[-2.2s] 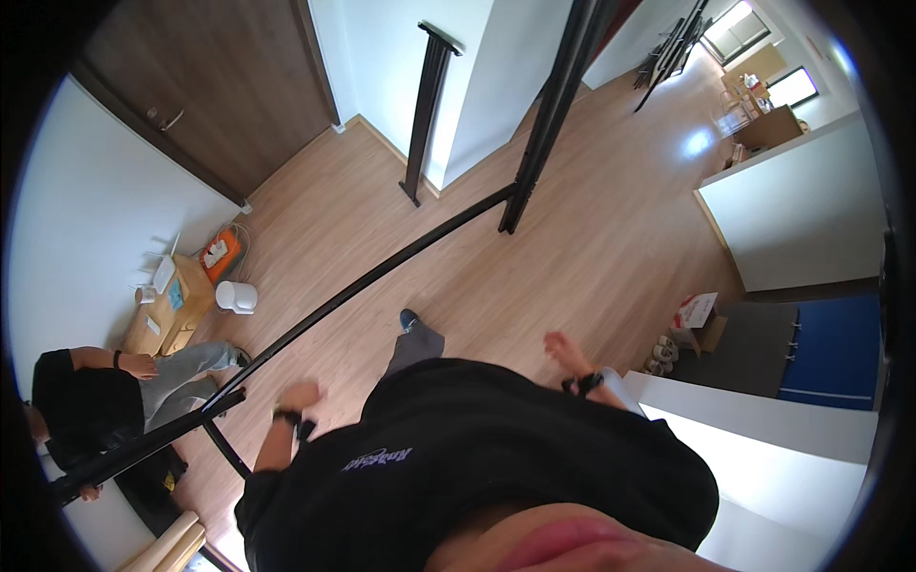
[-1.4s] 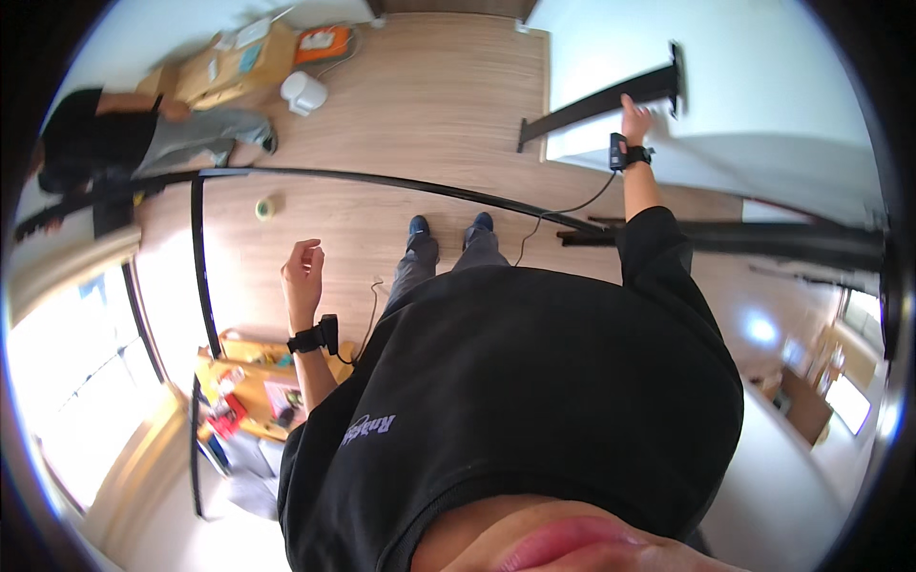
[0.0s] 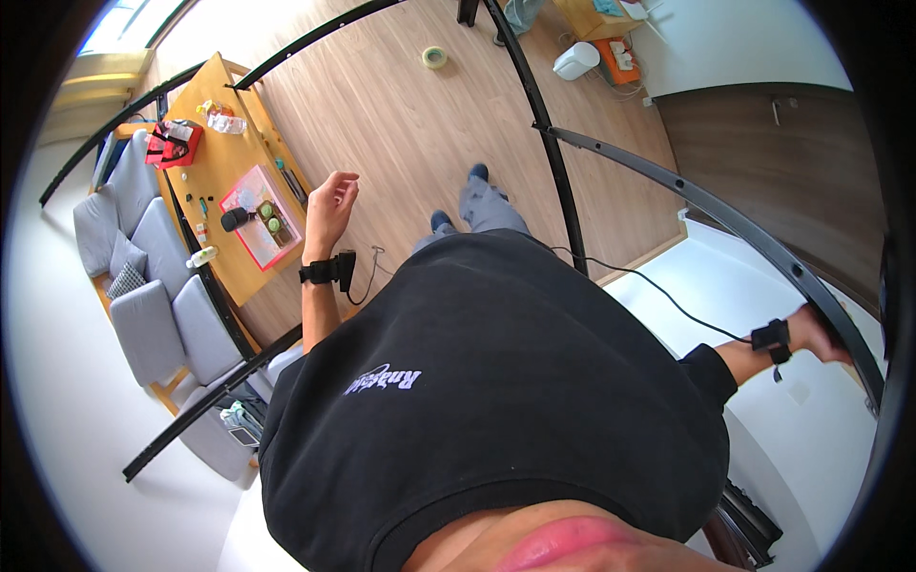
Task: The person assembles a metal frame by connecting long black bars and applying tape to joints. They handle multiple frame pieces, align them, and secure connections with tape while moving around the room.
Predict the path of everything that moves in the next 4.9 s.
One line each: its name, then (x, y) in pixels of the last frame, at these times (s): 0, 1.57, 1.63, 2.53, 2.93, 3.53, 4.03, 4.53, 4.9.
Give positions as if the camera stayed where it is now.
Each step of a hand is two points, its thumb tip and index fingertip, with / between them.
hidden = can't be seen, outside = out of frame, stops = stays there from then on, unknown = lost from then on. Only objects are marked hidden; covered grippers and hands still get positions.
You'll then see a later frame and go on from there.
black metal crossbeam with end brackets: (716, 212) (644, 283) (639, 286) (362, 563) outside outside outside outside outside
left hand: (355, 183)/(355, 176) (381, 47)/(385, 44) (374, 53)/(379, 49) (360, 119)/(370, 115) (400, 274)/(413, 263) (471, 454)/(476, 442) (471, 478)/(478, 468) (461, 512)/(471, 496) (504, 517)/(541, 484)
right hand: (853, 359)/(858, 326) (722, 547)/(751, 523) (689, 571)/(724, 544) outside outside outside outside outside outside

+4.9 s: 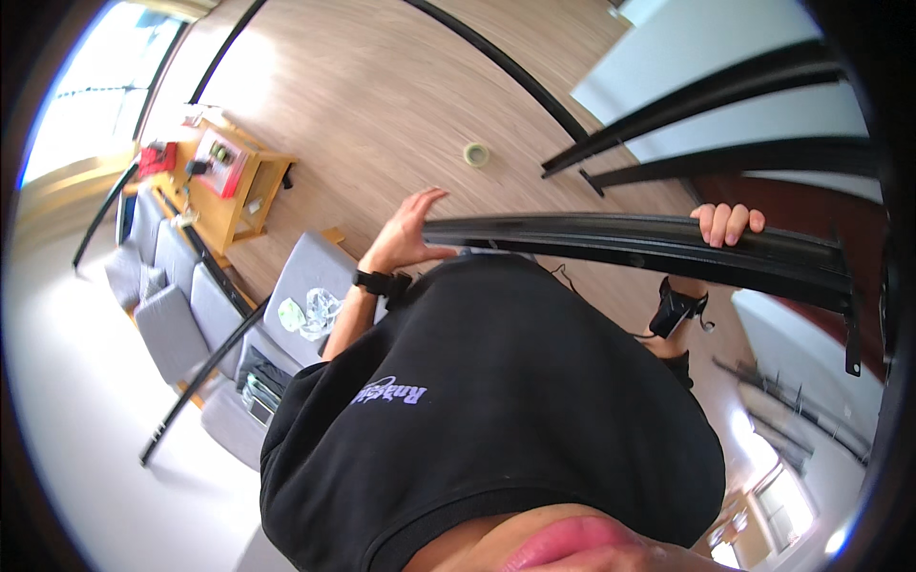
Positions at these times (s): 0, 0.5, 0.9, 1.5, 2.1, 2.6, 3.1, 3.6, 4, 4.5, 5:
black metal crossbeam with end brackets: (630, 240) (608, 256) (612, 257) (588, 283) (590, 263) (515, 182) (500, 230) (487, 263) (470, 271) (461, 265) (470, 274)
left hand: (450, 250)/(446, 192) (480, 312)/(472, 259) (495, 325)/(484, 287) (512, 357)/(492, 332) (506, 363)/(497, 336) (487, 338)/(476, 314) (512, 326)/(503, 322) (506, 328)/(495, 330) (506, 333)/(495, 335) (502, 334)/(491, 337) (499, 340)/(488, 343)
right hand: (761, 251)/(756, 228) (778, 197)/(758, 194) (767, 185)/(746, 162) (694, 181)/(681, 166) (692, 190)/(666, 159) (746, 68)/(767, 64) (742, 54)/(746, 53) (740, 64)/(744, 61) (732, 60)/(739, 55) stops

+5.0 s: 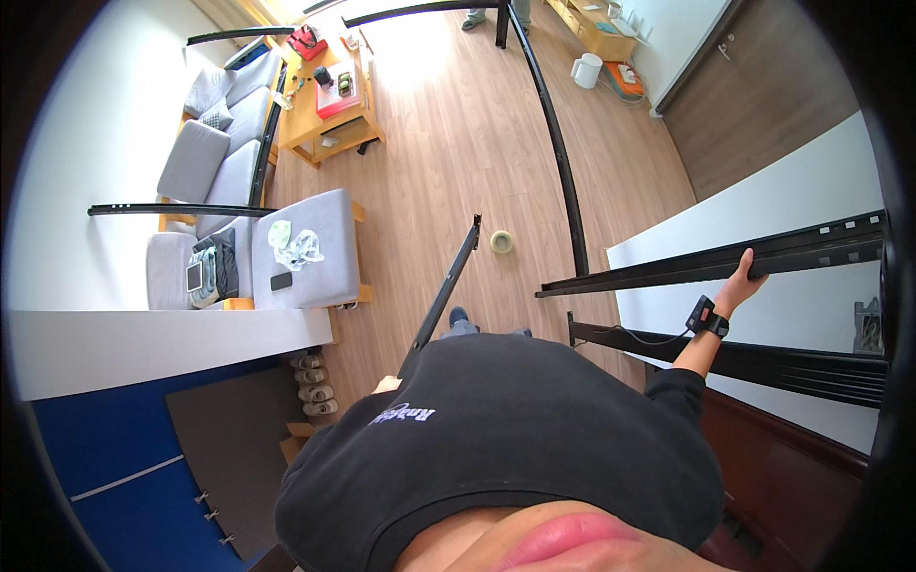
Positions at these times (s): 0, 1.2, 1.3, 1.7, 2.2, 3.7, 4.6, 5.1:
black metal crossbeam with end brackets: (435, 307) (483, 264) (503, 270) (522, 282) (526, 290) (429, 233) (582, 214) (577, 224)
left hand: (413, 374)/(402, 373) (396, 355)/(379, 330) (400, 356)/(380, 331) (407, 351)/(396, 327) (416, 347)/(404, 320) (467, 247)/(453, 194) (462, 308)/(471, 290) (464, 303)/(489, 279)
right hand: (750, 250)/(759, 255) (597, 253)/(594, 234) (604, 253)/(593, 224) (552, 274)/(562, 243) (575, 290)/(600, 228) (608, 249)/(567, 231) (599, 221)/(562, 179) (610, 248)/(558, 212)

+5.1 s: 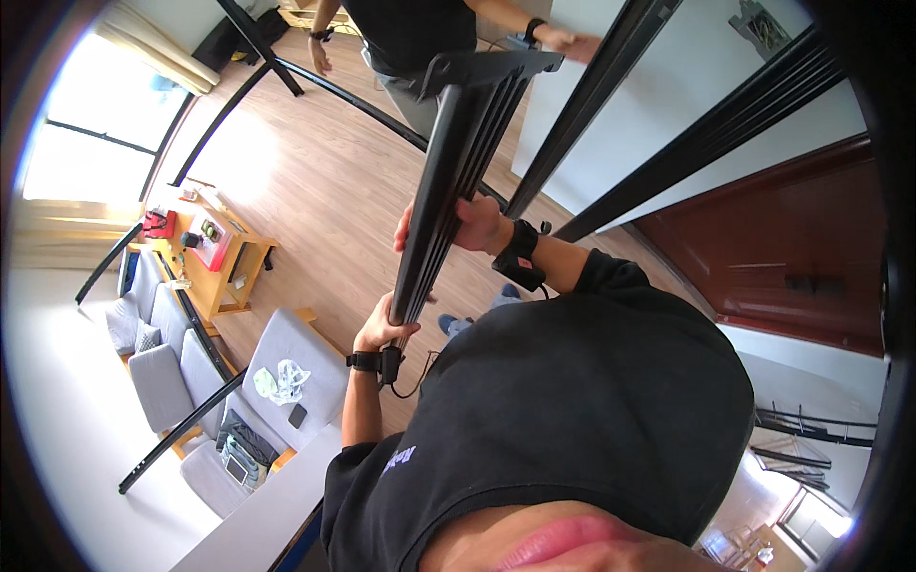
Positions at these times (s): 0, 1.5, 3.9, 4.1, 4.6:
black metal crossbeam with end brackets: (441, 200) (455, 313) (462, 300) stops
left hand: (419, 329)/(423, 293) (448, 337)/(439, 328) (447, 325)/(447, 314) stops
right hand: (468, 205)/(408, 214) (505, 258)/(488, 269) stops

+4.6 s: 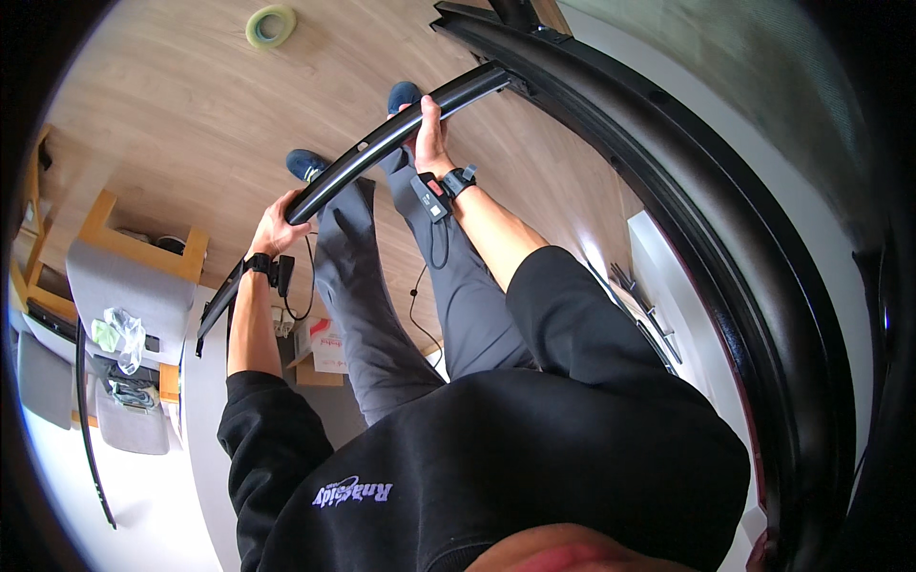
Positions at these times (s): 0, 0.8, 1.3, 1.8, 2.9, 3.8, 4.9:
black metal crossbeam with end brackets: (329, 182) (327, 176) (320, 192) (323, 198) (336, 180) (334, 169) (362, 176)
left hand: (306, 225)/(303, 194) (301, 218)/(294, 186) (310, 220)/(296, 183) (326, 217)/(312, 185) (308, 225)/(300, 193) (371, 171)/(353, 127) (363, 198)/(348, 177)
right hand: (426, 96)/(407, 107) (435, 97)/(412, 102) (442, 100)/(414, 105) (451, 92)/(415, 102) (461, 87)/(451, 87) stops

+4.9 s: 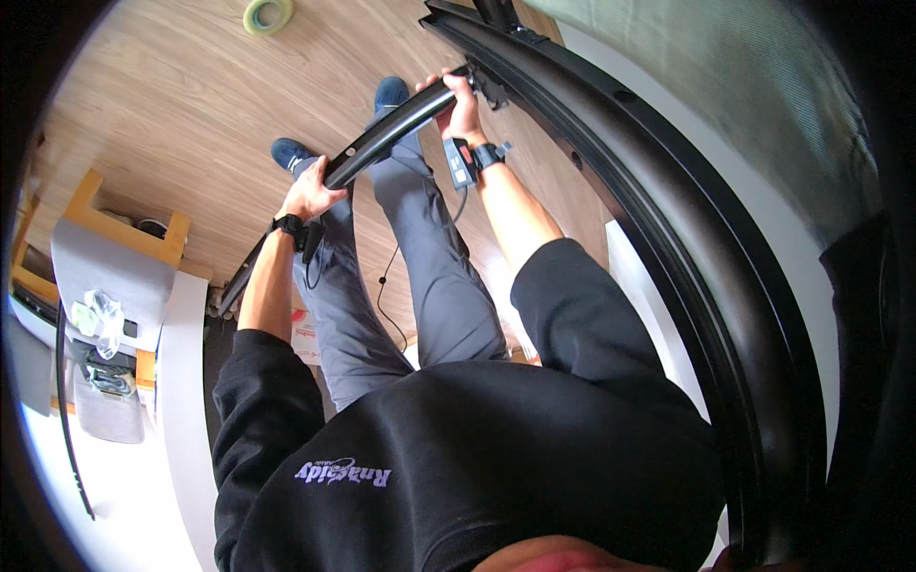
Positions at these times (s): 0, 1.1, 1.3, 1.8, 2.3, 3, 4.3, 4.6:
black metal crossbeam with end brackets: (343, 167) (309, 169) (311, 170) (313, 169) (312, 173) (311, 169) (303, 178) (302, 178)
left hand: (344, 191)/(330, 168) (326, 180)/(315, 150) (328, 182)/(319, 153) (328, 182)/(319, 155) (329, 187)/(315, 158) (328, 182)/(313, 156) (376, 148)/(365, 119) (375, 148)/(365, 118)
right hand: (449, 76)/(443, 73) (470, 68)/(451, 71) (471, 68)/(454, 74) (467, 68)/(451, 73) (467, 68)/(446, 72) (473, 61)/(457, 71) (463, 70)/(441, 75) (433, 85)/(422, 84)

